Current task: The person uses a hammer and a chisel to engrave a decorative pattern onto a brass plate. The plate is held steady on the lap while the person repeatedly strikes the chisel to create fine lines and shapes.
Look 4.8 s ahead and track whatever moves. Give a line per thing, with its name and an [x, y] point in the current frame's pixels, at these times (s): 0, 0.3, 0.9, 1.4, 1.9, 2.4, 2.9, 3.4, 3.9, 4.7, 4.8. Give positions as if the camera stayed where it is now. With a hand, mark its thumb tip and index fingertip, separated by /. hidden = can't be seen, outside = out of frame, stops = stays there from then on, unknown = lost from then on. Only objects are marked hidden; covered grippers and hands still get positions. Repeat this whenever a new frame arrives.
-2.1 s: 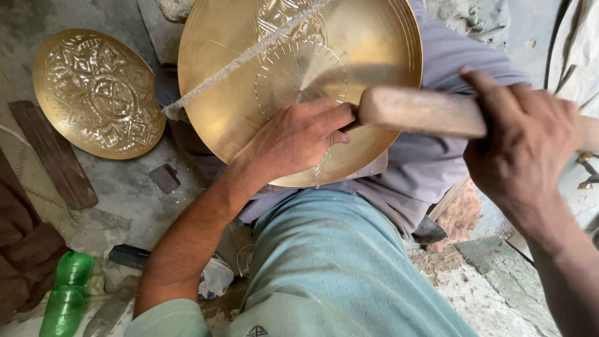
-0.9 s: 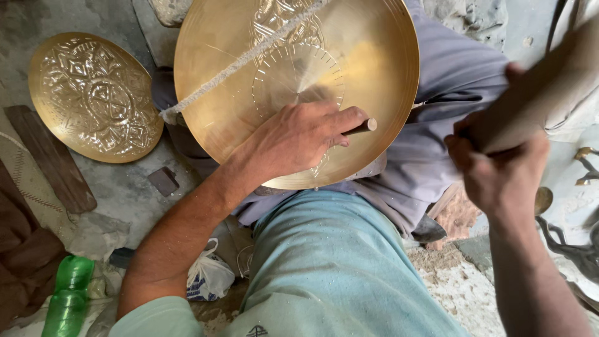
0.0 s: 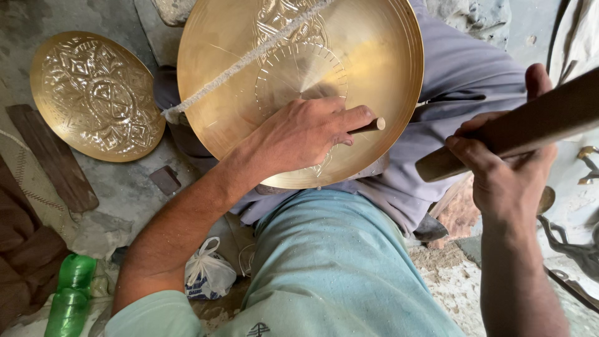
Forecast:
wooden mallet stick: [529, 124] [473, 133] [468, 139] [490, 127] [470, 128] [463, 123] [512, 108] [456, 138] [499, 135] [442, 156] [479, 148]
small metal chisel: [360, 127] [354, 129] [357, 126] [338, 120] [338, 122] [337, 122] [337, 124] [339, 126] [342, 128] [346, 130] [347, 130]
left hand: [350, 140]/[366, 118] [350, 140]/[369, 117] [350, 136]/[368, 113] [342, 135]/[351, 108] [338, 135]/[342, 114] [332, 134]/[345, 114] [332, 137]/[344, 115] [336, 137]/[349, 117] [337, 139]/[352, 119] stops
right hand: [469, 140]/[533, 80] [470, 129]/[515, 76] [477, 151]/[475, 110] [451, 172]/[487, 126] [474, 149]/[484, 116] [469, 138]/[481, 99] [450, 145]/[472, 112] [466, 146]/[463, 114] [436, 154]/[458, 127] [450, 169]/[453, 136] [447, 170]/[476, 140]

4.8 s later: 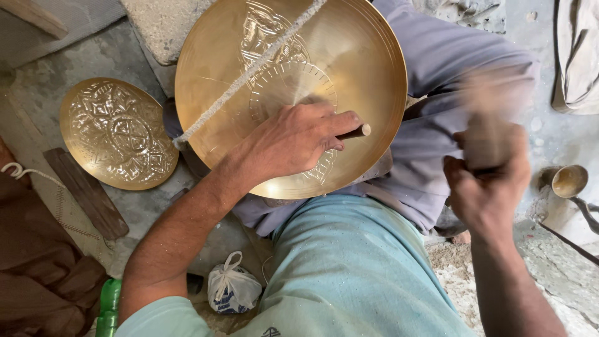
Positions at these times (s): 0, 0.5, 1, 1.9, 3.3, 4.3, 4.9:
wooden mallet stick: [487, 136] [467, 135] [514, 118] [483, 136] [409, 158] [469, 131] [472, 129]
small metal chisel: [347, 135] [350, 133] [343, 128] [331, 131] [335, 134] [272, 178] [268, 162]
left hand: [341, 143]/[354, 124] [342, 144]/[357, 124] [340, 138]/[351, 117] [332, 142]/[339, 120] [327, 144]/[343, 123] [290, 183]/[266, 154] [286, 167]/[268, 146]
right hand: [456, 162]/[482, 128] [459, 150]/[469, 126] [461, 161]/[489, 126] [474, 147]/[490, 122] [417, 177]/[424, 148] [442, 129]/[464, 115] [445, 130]/[459, 124]

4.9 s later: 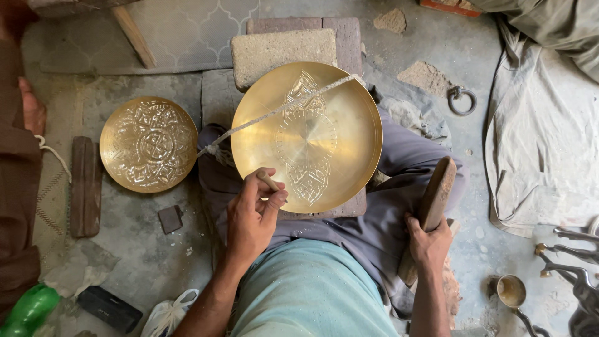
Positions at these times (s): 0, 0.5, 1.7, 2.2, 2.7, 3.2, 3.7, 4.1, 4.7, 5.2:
wooden mallet stick: [430, 217] [436, 205] [412, 131] [410, 118] [440, 148] [414, 137] [409, 127] [452, 98] [451, 101] [430, 154]
small metal chisel: [271, 183] [307, 153] [320, 148] [322, 150] [322, 151] stops
left hand: [284, 191]/[275, 172] [318, 162]/[309, 142] [331, 158]/[322, 152] [330, 160]/[324, 150] stops
right hand: [409, 212]/[420, 212] [412, 214]/[428, 207] [426, 141]/[420, 107] [432, 143]/[421, 100] [433, 149]/[411, 124] [433, 153]/[423, 116] [427, 150]/[424, 113] [418, 145]/[433, 115] [417, 141]/[433, 107] [427, 153]/[405, 130]

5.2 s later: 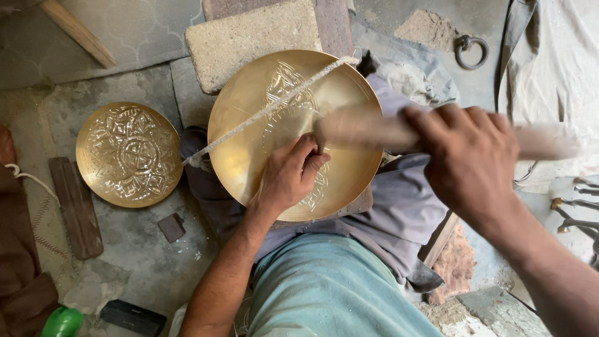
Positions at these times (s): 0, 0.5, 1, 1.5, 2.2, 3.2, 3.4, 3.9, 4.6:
wooden mallet stick: [440, 136] [440, 129] [442, 106] [476, 91] [428, 116] [433, 170] [440, 173] [461, 180] [434, 186]
small metal chisel: [319, 147] [321, 150] [321, 147] [322, 148] [324, 148] [326, 146] [344, 166] [349, 171] [348, 171]
left hand: [328, 156]/[320, 142] [328, 161]/[323, 144] [327, 159]/[324, 141] [326, 161]/[323, 142] [328, 162]/[325, 144] [334, 162]/[332, 140] [345, 177]/[352, 157] [343, 179]/[353, 165] [341, 178]/[352, 163]
right hand: [437, 134]/[410, 110] [452, 136]/[442, 106] [425, 126]/[424, 117] [421, 129]/[428, 110] [427, 134]/[427, 117] [435, 174]/[441, 157] [436, 178]/[449, 170] [426, 187]/[444, 176] [432, 193]/[439, 176]

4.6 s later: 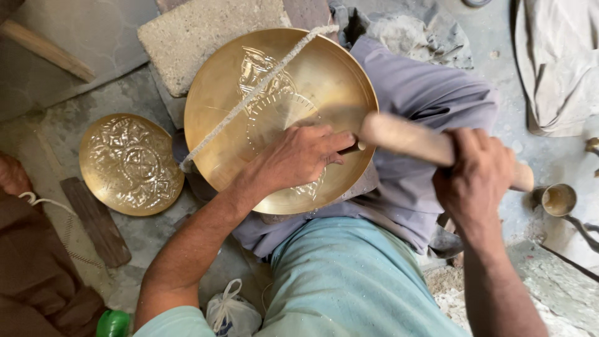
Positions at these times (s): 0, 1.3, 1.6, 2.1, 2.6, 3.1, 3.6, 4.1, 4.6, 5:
wooden mallet stick: [445, 150] [434, 150] [486, 122] [464, 128] [438, 144] [491, 135] [504, 148] [505, 148] [452, 156] [449, 148]
small metal chisel: [347, 150] [339, 142] [340, 145] [339, 145] [339, 147] [340, 149] [341, 148] [342, 145] [189, 191] [217, 221]
left hand: [342, 158]/[351, 140] [341, 154]/[348, 131] [338, 157]/[343, 135] [338, 158]/[342, 140] [334, 157]/[346, 138] [335, 157]/[348, 136] [333, 156]/[348, 136] [335, 153]/[351, 134] [214, 185]/[189, 179] [235, 219]/[213, 210]
right hand: [444, 158]/[450, 139] [440, 159]/[442, 142] [424, 157]/[442, 134] [437, 151]/[442, 136] [441, 156]/[444, 131] [423, 154]/[445, 137] [442, 153]/[462, 141] [436, 158]/[458, 141] [426, 162]/[447, 155] [423, 150]/[443, 141]

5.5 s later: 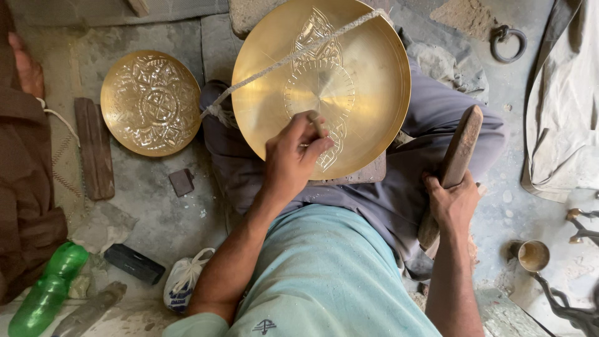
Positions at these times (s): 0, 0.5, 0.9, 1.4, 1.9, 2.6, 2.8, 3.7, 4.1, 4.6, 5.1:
wooden mallet stick: [452, 176] [435, 107] [509, 98] [488, 115] [442, 114] [475, 93] [440, 130] [435, 87] [419, 120] [402, 113] [407, 102]
small metal chisel: [318, 126] [321, 126] [190, 138] [181, 152] [178, 154] [196, 153] [227, 141] [334, 134] [334, 143] [335, 141] [336, 137]
left hand: [330, 139]/[320, 121] [332, 136]/[324, 116] [214, 137]/[189, 126] [204, 149]/[181, 139] [196, 153]/[175, 144] [219, 156]/[198, 143] [251, 147]/[231, 132] [340, 148]/[335, 133] stops
right hand: [428, 171]/[446, 167] [424, 153]/[451, 100] [524, 75]/[541, 64] [443, 106]/[464, 97] [380, 117]/[403, 102] [445, 79]/[474, 69] [369, 139]/[393, 119] [426, 123]/[450, 64] [425, 111]/[420, 91] [419, 116]/[419, 92] [431, 133]/[428, 103]

